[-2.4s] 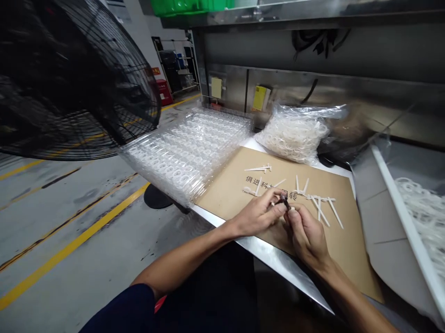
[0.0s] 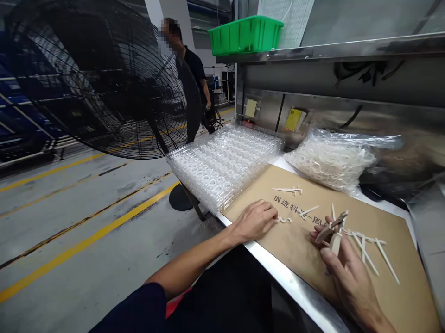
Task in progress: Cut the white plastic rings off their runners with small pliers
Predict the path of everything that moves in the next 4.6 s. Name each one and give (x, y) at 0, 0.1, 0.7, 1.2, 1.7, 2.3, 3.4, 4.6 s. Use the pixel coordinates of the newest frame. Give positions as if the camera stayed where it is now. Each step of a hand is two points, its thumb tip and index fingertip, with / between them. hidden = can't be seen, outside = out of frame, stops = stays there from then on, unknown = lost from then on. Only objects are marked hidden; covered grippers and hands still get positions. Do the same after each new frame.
small pliers with cream handles: (335, 235) (338, 238) (313, 245) (304, 258) (304, 254) (305, 255) (317, 247) (315, 248)
white plastic ring: (274, 217) (276, 220) (276, 212) (281, 220) stops
white plastic runner: (286, 219) (289, 221) (292, 209) (304, 224) (306, 226) (307, 229) (298, 207) (298, 207)
left hand: (278, 222)/(277, 223) (279, 223)/(278, 221) (277, 216)/(278, 208) (279, 227)/(283, 212) (282, 227)/(285, 214) (284, 226)/(286, 215) (283, 226)/(284, 213) (280, 227)/(282, 212)
right hand: (326, 247)/(326, 223) (329, 247)/(326, 225) (325, 259)/(307, 236) (314, 264)/(298, 244) (313, 254)/(295, 252) (311, 254)/(301, 265) (323, 253)/(308, 244) (320, 252)/(306, 243)

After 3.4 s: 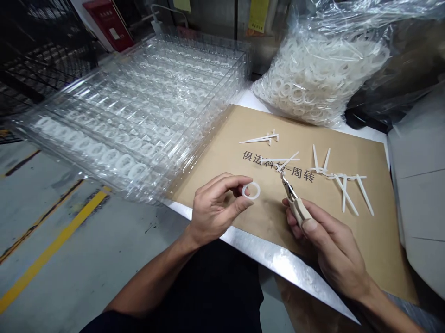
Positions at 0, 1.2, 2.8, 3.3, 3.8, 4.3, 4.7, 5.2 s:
small pliers with cream handles: (295, 203) (292, 206) (293, 201) (270, 188) (275, 183) (280, 187) (283, 189) (283, 189)
white plastic ring: hidden hidden hidden hidden hidden hidden outside (326, 231)
left hand: (252, 200)/(251, 182) (249, 202)/(249, 183) (128, 144)/(147, 142) unknown
right hand: (304, 218)/(285, 207) (301, 220)/(283, 208) (290, 217)/(290, 196) (275, 214)/(287, 185) (278, 207)/(297, 181) (293, 215)/(301, 188) (413, 205)/(403, 168) (343, 237)/(351, 215)

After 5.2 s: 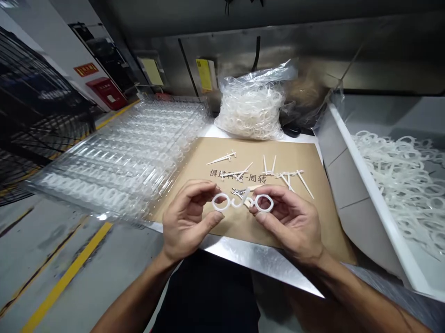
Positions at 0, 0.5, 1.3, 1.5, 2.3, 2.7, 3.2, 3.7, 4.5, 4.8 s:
white plastic runner: (241, 200) (232, 197) (231, 196) (230, 197) (232, 197) (233, 198) (231, 197) (228, 200) (207, 187) (211, 191)
white plastic ring: (220, 202) (217, 196) (216, 197) (216, 198) (216, 202) (216, 202) (216, 199) (216, 196) (194, 199) (197, 201)
white plastic ring: (264, 203) (248, 196) (246, 198) (244, 196) (239, 195) (240, 195) (243, 196) (244, 201) (217, 184) (218, 188)
left hand: (223, 210)/(214, 184) (221, 205)/(217, 192) (222, 206)/(218, 193) (222, 207)/(218, 194) (222, 212)/(217, 197) (222, 212)/(218, 197) (222, 210)/(218, 195) (221, 206)/(219, 192) (199, 203)/(197, 194) (204, 204)/(203, 196)
right hand: (255, 210)/(256, 195) (247, 208)/(250, 192) (247, 210)/(249, 193) (247, 206)/(250, 193) (249, 206)/(247, 195) (248, 206)/(248, 193) (247, 208)/(249, 194) (242, 213)/(249, 199) (250, 225)/(253, 196) (253, 207)/(253, 184)

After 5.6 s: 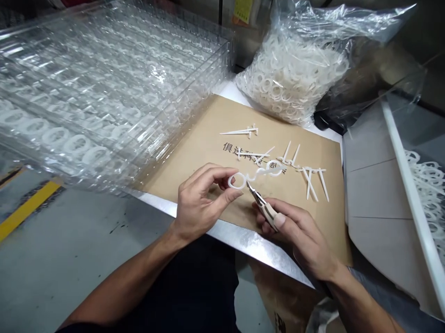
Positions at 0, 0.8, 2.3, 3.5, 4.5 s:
small pliers with cream handles: (265, 208) (265, 208) hidden (246, 236) (327, 201)
white plastic runner: (261, 171) (267, 177) (278, 161) (290, 162) (303, 208)
white plastic ring: (275, 167) (276, 174) hidden hidden (266, 209)
left hand: (239, 191)/(237, 175) (240, 192)/(241, 177) (82, 170)/(99, 146) (270, 157)/(268, 159) (276, 205)/(259, 201)

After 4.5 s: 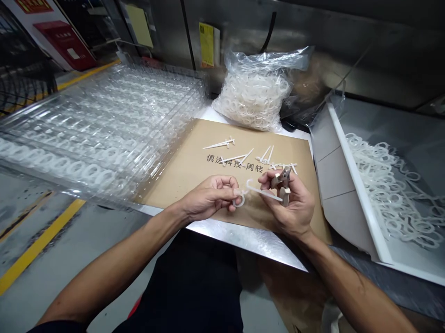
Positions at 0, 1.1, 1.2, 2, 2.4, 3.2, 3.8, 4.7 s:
small pliers with cream handles: (284, 185) (277, 195) (277, 197) (239, 198) (240, 201) stops
white plastic runner: (259, 191) (259, 196) (259, 196) (232, 171) (242, 179) (245, 180) (247, 183) (250, 185)
white plastic ring: (238, 199) (241, 203) (240, 201) (211, 179) (216, 182) (216, 183) stops
left hand: (244, 194)/(234, 194) (242, 211)/(240, 202) (240, 208)/(240, 200) (212, 185)/(211, 173) (217, 188)/(215, 176) (217, 187)/(217, 178) stops
right hand: (262, 190)/(268, 177) (259, 195)/(262, 186) (258, 197)/(261, 186) (244, 204)/(235, 205) (241, 207)/(234, 206) (240, 206)/(236, 209) (240, 205)/(235, 209) (241, 205)/(238, 215)

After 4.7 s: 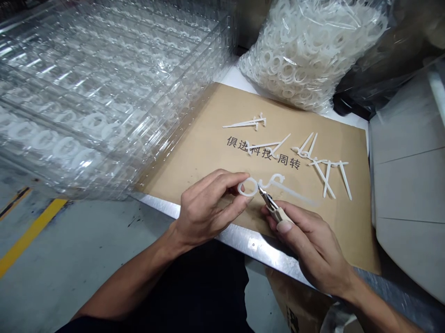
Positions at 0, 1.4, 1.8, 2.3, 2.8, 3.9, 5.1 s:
small pliers with cream handles: (276, 211) (280, 200) (286, 194) (273, 203) (264, 186) (295, 181) (295, 172)
white plastic runner: (282, 185) (302, 170) (302, 170) (302, 170) (302, 170) hidden hidden
white plastic ring: (248, 187) (244, 182) (224, 191) (41, 106) hidden hidden hidden
left hand: (246, 192)/(253, 179) (244, 190)/(245, 175) (224, 200)/(231, 181) (45, 102)/(77, 100) (261, 73)/(249, 61) unknown
right hand: (277, 218)/(266, 226) (283, 208)/(267, 210) (290, 206)/(274, 196) (272, 212)/(271, 193) (263, 204)/(270, 185) (286, 193)/(296, 174) (291, 180)/(295, 164)

